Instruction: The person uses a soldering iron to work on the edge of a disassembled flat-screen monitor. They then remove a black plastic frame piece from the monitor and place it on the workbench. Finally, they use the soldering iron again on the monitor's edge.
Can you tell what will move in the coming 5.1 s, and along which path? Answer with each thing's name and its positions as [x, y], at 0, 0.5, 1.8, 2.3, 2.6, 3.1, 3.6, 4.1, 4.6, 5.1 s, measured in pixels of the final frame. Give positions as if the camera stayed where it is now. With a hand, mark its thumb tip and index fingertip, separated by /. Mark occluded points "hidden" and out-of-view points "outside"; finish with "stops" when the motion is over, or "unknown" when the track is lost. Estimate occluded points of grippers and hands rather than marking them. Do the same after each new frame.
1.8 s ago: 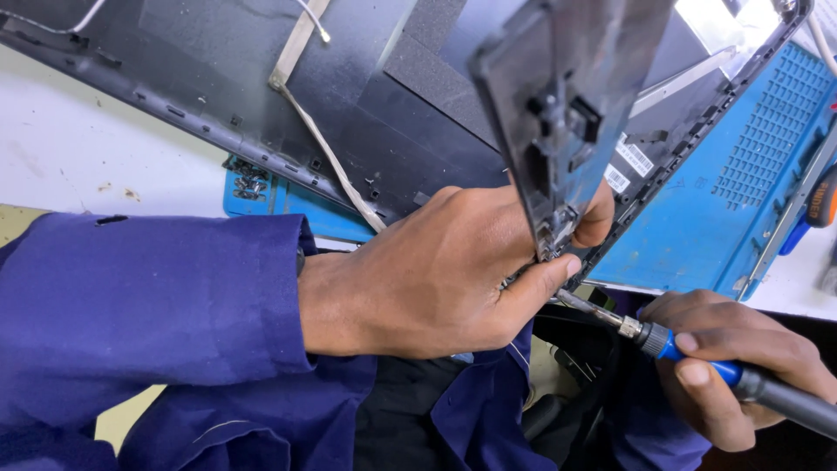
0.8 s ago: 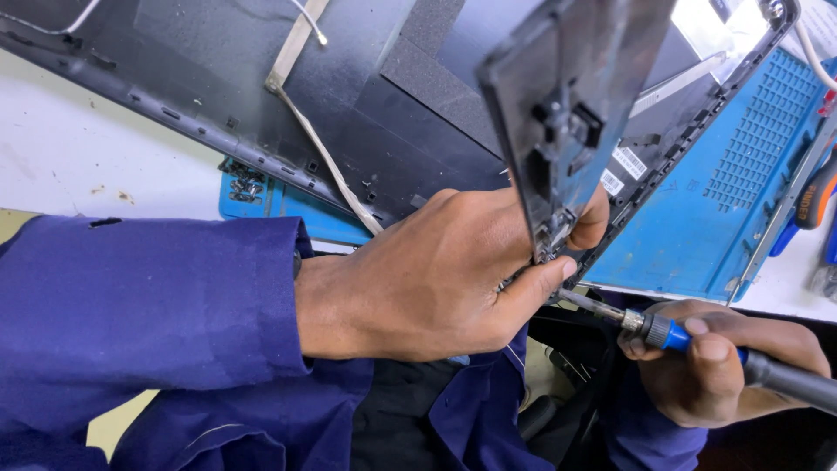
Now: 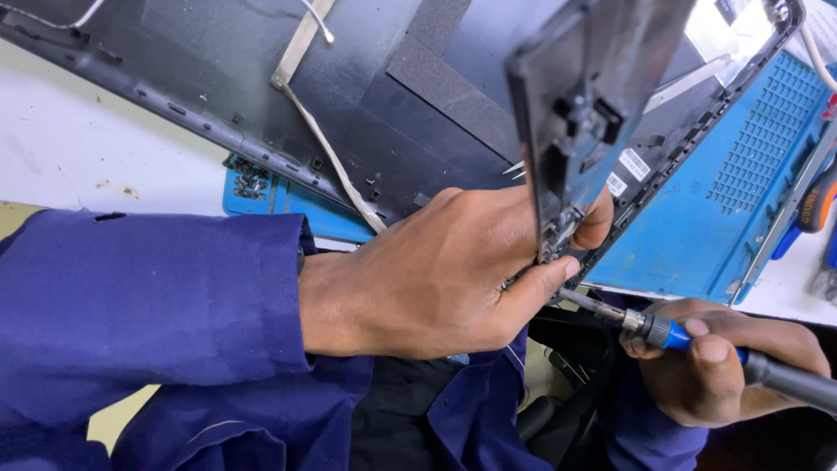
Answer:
blue soldering iron with grey grip: [772, 373] [773, 374] [775, 378] [768, 392] [763, 397] [764, 409] [759, 416] [762, 419] [758, 409] [794, 369]
long black plastic frame piece: [587, 115] [584, 116] [551, 111] [564, 108] [564, 108] [559, 109] [566, 107] [559, 109] [572, 104] [563, 108]
right hand: [701, 318]/[700, 330] [700, 326]/[699, 331] [698, 349]/[705, 336] [692, 350]/[696, 345] [686, 354]/[693, 348] [690, 364]/[694, 354] [684, 357]/[680, 356] [689, 362]/[685, 361] [685, 358]/[681, 350] [717, 350]/[728, 324]

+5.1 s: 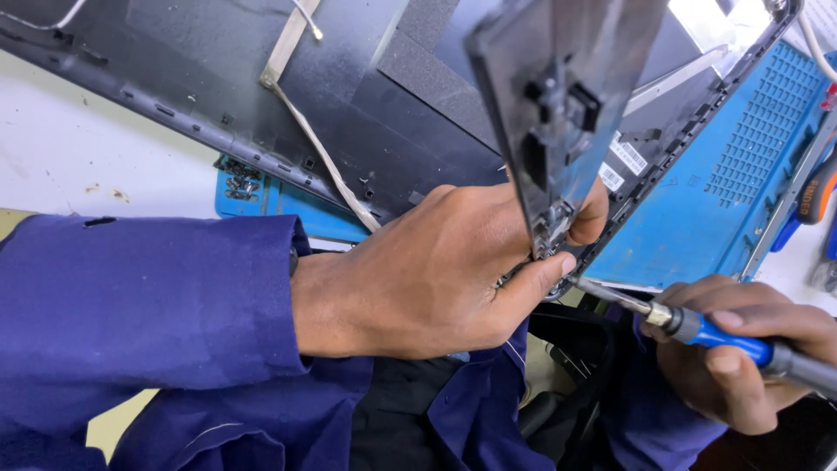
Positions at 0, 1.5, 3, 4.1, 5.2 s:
blue soldering iron with grey grip: [794, 366] [780, 302] [790, 308] [766, 346] [766, 346]
long black plastic frame piece: [560, 105] [576, 75] [574, 78] [602, 86] [611, 79]
left hand: [562, 263]/[579, 250] [558, 256]/[580, 237] [564, 257]/[580, 241] [562, 262]/[592, 242] [565, 258]/[641, 176]
right hand: [716, 347]/[727, 321] [706, 307]/[692, 293] [718, 309]/[708, 295] [702, 326]/[699, 316] [699, 320]/[697, 310]

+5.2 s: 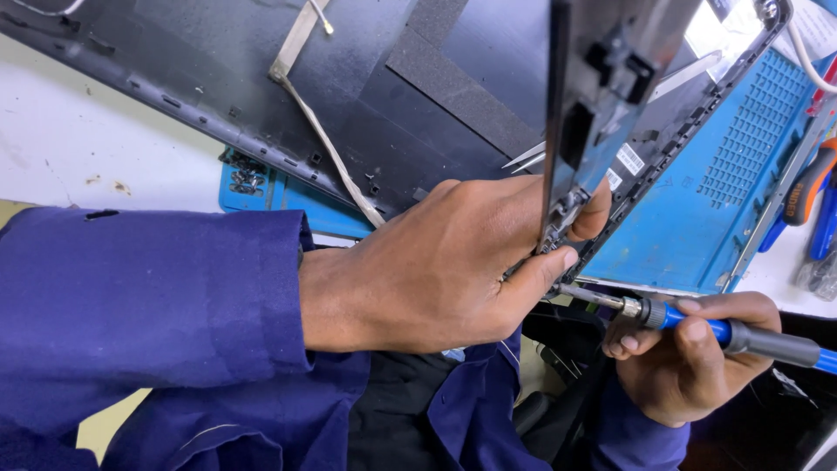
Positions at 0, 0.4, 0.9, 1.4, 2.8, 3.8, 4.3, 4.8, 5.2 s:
blue soldering iron with grey grip: [755, 340] [755, 345] [759, 342] [758, 348] [757, 361] [753, 353] [754, 349] [757, 354] outside
long black plastic frame piece: [609, 79] [615, 75] [622, 73] [617, 77] [622, 75] [617, 74] [614, 73] [604, 75] [472, 63]
left hand: [562, 254]/[638, 173] [562, 253]/[634, 165] [561, 249]/[633, 163] [561, 255]/[637, 166] [566, 254]/[633, 162] [563, 252]/[639, 174] [563, 252]/[639, 166] [564, 255]/[615, 221] [594, 262]/[603, 252]
right hand: [691, 316]/[689, 306] [690, 321]/[692, 321] [696, 314]/[694, 305] [692, 328]/[693, 317] [687, 337]/[692, 324] [677, 344]/[682, 331] [679, 345]/[681, 328] [681, 345]/[686, 332] [779, 323]/[768, 309]

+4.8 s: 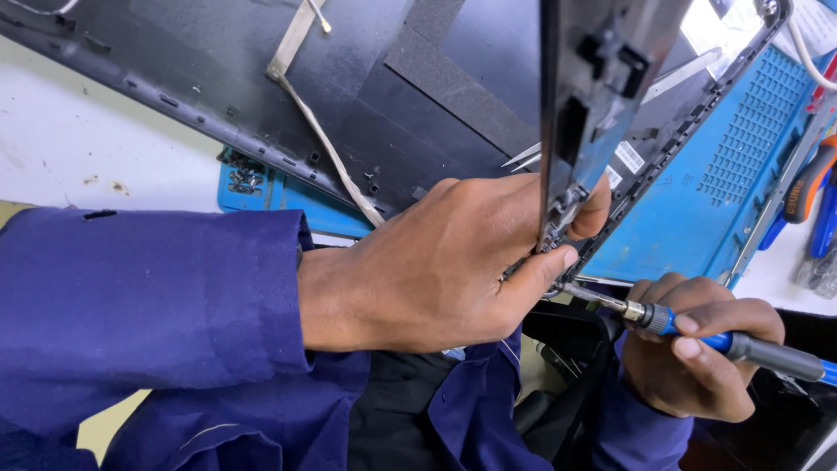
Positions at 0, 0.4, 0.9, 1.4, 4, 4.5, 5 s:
blue soldering iron with grey grip: [756, 352] outside [823, 275] [791, 282] hidden hidden hidden
long black plastic frame piece: [602, 73] [469, 62] [511, 134] [549, 160] [374, 385] [400, 226] [407, 277]
left hand: [562, 254]/[613, 220] [592, 261]/[601, 250] [612, 283]/[618, 239] [611, 299]/[621, 251] unknown
right hand: [679, 344]/[684, 330] [777, 321]/[767, 307] [771, 285]/[749, 272] [741, 293]/[728, 279] [243, 267]/[220, 238] [643, 282]/[638, 263] [611, 281]/[624, 268]

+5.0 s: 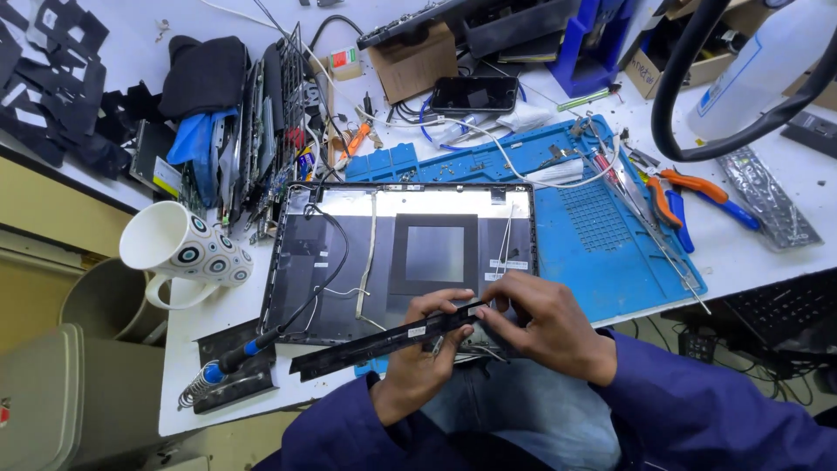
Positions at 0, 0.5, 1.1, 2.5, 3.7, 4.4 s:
long black plastic frame piece: [388, 341] [388, 352] [385, 354] [384, 356] [445, 410] [443, 410]
left hand: [469, 325]/[454, 309] [471, 330]/[457, 316] [471, 334]/[453, 321] [473, 340]/[450, 321] [473, 356]/[478, 346] [475, 355]/[475, 343]
right hand: [480, 313]/[485, 306] [473, 321]/[473, 308] [470, 322]/[471, 313] [475, 319]/[475, 313] [474, 324]/[486, 329] [476, 325]/[481, 323]

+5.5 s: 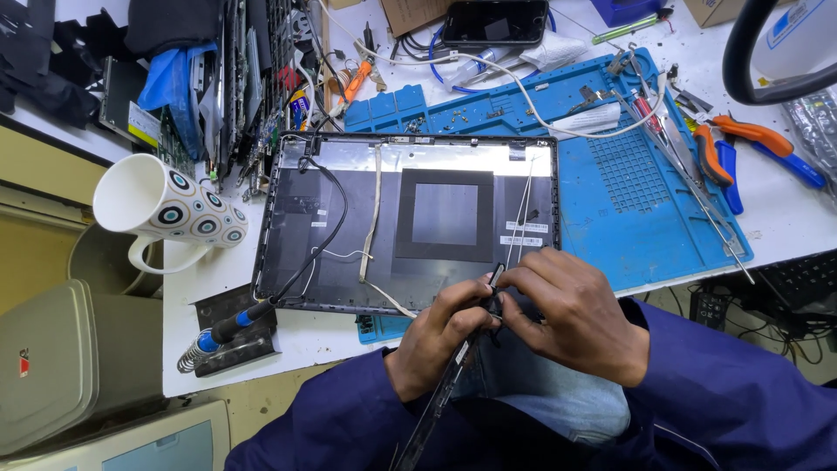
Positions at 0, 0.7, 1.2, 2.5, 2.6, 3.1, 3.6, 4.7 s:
right hand: [499, 296]/[504, 288] [510, 288]/[511, 289] [516, 278]/[508, 282] [530, 277]/[501, 269] [520, 273]/[497, 273] [508, 275]/[501, 278] stops

